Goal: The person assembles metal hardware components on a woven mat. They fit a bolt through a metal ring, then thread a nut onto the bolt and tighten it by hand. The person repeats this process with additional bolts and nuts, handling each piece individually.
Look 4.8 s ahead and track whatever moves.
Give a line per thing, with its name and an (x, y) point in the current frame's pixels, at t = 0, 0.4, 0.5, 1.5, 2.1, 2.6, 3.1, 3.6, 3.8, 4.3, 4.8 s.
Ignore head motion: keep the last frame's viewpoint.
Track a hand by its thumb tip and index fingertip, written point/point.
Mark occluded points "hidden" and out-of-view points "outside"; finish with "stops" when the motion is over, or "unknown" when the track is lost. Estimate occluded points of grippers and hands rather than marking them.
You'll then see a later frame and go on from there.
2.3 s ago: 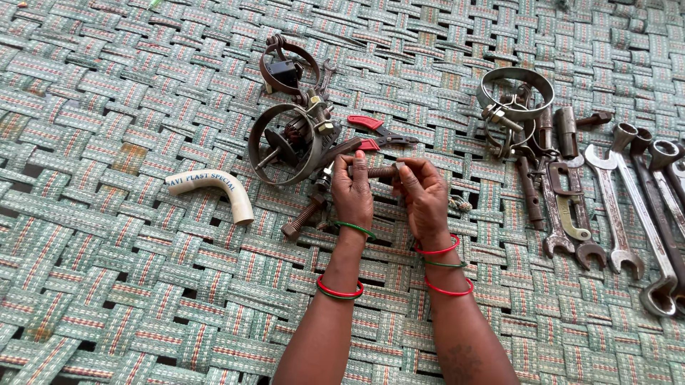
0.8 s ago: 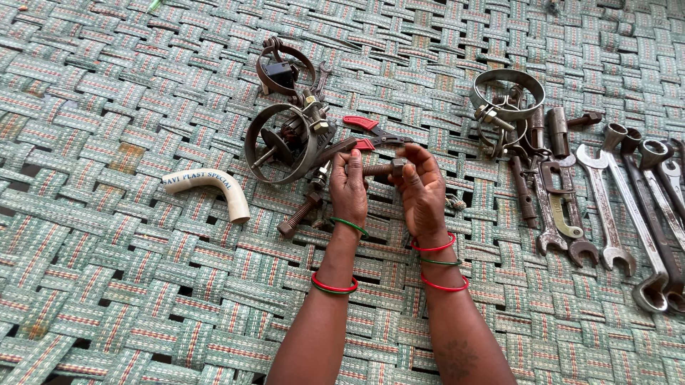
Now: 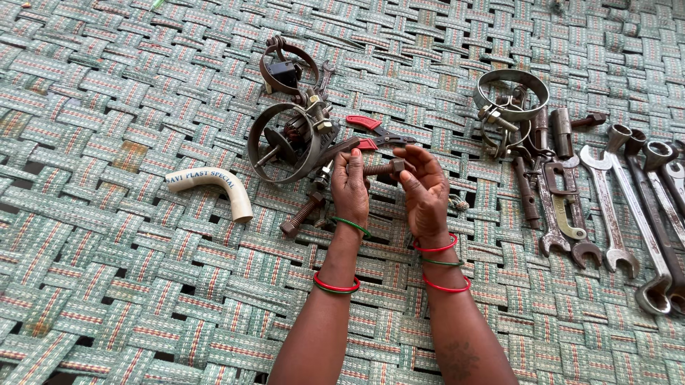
rusty hex bolt: (375, 169) (376, 170) (377, 172) (374, 171) (381, 175) (374, 171) (375, 172) (376, 175) (395, 172) (394, 172) (385, 184)
rusty hex nut: (397, 166) (399, 169) (401, 171) (399, 171) (401, 176) (395, 170) (396, 169) (395, 179) (413, 165) (412, 165) (405, 183)
left hand: (353, 152)/(360, 168) (357, 154)/(365, 168) (359, 154)/(367, 169) (354, 152)/(363, 168) (364, 154)/(368, 170) (353, 153)/(362, 166) (354, 153)/(364, 165) (362, 150)/(368, 167) (386, 156)/(387, 176) (386, 157)/(383, 176) (372, 155)/(381, 181)
right hand: (406, 173)/(410, 150) (407, 167)/(413, 147) (409, 161)/(410, 146) (402, 167)/(400, 160) (405, 161)/(400, 166) (400, 179)/(400, 163) (394, 174)/(394, 161) (401, 187)/(392, 164) (425, 169)/(415, 148) (422, 161)/(412, 151) (414, 190)/(402, 162)

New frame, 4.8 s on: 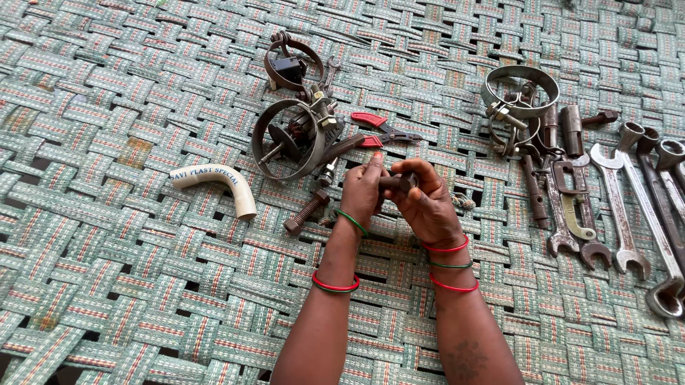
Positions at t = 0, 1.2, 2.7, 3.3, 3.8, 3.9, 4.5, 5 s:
rusty hex bolt: (387, 183) (382, 170) (394, 177) (376, 167) stops
rusty hex nut: (408, 183) (402, 166) (412, 176) (399, 162) (396, 165) (399, 167) (396, 165) (395, 163)
left hand: (375, 154)/(384, 180) (366, 152)/(369, 166) (379, 153)/(377, 166) (358, 151)/(363, 165) (359, 152)/(361, 165) (363, 152)/(362, 165) (359, 151)/(360, 165) (356, 148)/(359, 165)
right hand: (416, 189)/(405, 162) (403, 174)/(407, 152) (419, 161)/(403, 178) (396, 175)/(405, 147) (406, 172)/(410, 151) (406, 157)/(394, 159) (405, 172)/(408, 151) (406, 161)/(402, 157)

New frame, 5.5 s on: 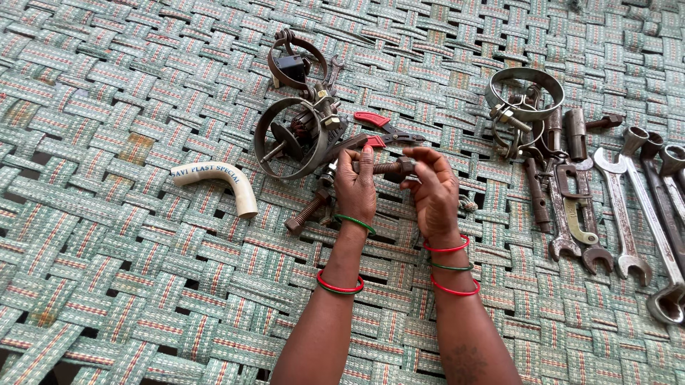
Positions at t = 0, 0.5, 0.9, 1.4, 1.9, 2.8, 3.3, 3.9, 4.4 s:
left hand: (366, 150)/(367, 166) (366, 150)/(366, 166) (366, 150)/(367, 167) (364, 150)/(365, 168) (368, 149)/(367, 165) (368, 149)/(367, 163) (378, 151)/(372, 154) (390, 158)/(375, 145) (394, 166)/(376, 144)
right hand: (423, 167)/(418, 155) (415, 158)/(400, 157) (413, 158)/(402, 162) (414, 169)/(406, 155) (418, 163)/(401, 158) (407, 169)/(400, 163) (403, 172)/(402, 155) (403, 171)/(408, 156) (408, 164)/(406, 154)

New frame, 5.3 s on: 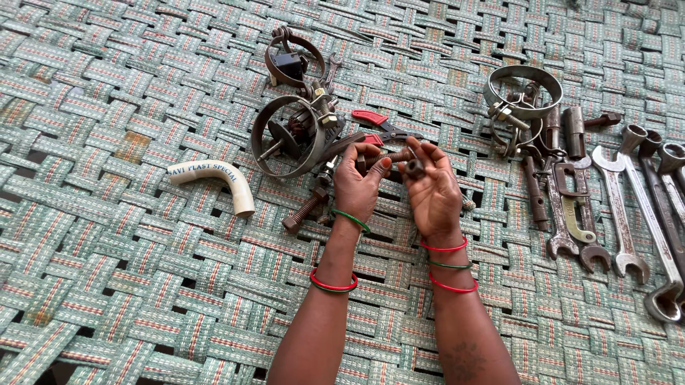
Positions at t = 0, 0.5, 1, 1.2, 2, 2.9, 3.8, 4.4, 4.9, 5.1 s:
right hand: (431, 167)/(427, 145) (419, 161)/(418, 152) (419, 161)/(418, 147) (416, 161)/(415, 148) (414, 164)/(414, 148) (418, 161)/(415, 148) (416, 167)/(423, 147) (416, 159)/(410, 157) (422, 158)/(410, 156) (406, 169)/(406, 158)

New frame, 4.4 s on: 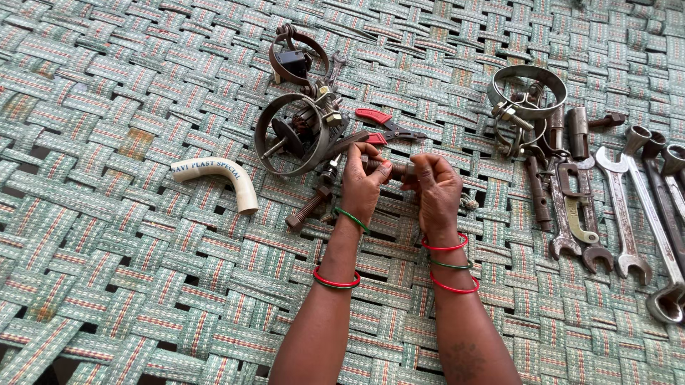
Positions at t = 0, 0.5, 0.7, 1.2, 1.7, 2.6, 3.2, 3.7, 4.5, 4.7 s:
left hand: (387, 162)/(377, 153) (385, 161)/(374, 153) (383, 159)/(372, 152) (383, 159)/(374, 152) (384, 161)/(374, 153) (384, 160)/(374, 154) (383, 160)/(373, 154) (383, 157)/(372, 156) (382, 154)/(397, 160) (384, 149)/(401, 173)
right hand: (418, 159)/(413, 157) (425, 158)/(412, 156) (408, 169)/(408, 157) (412, 160)/(409, 155) (416, 159)/(413, 150) (408, 167)/(409, 158) (401, 168)/(402, 157) (399, 172)/(400, 157) (410, 175)/(404, 146) (412, 174)/(404, 152)

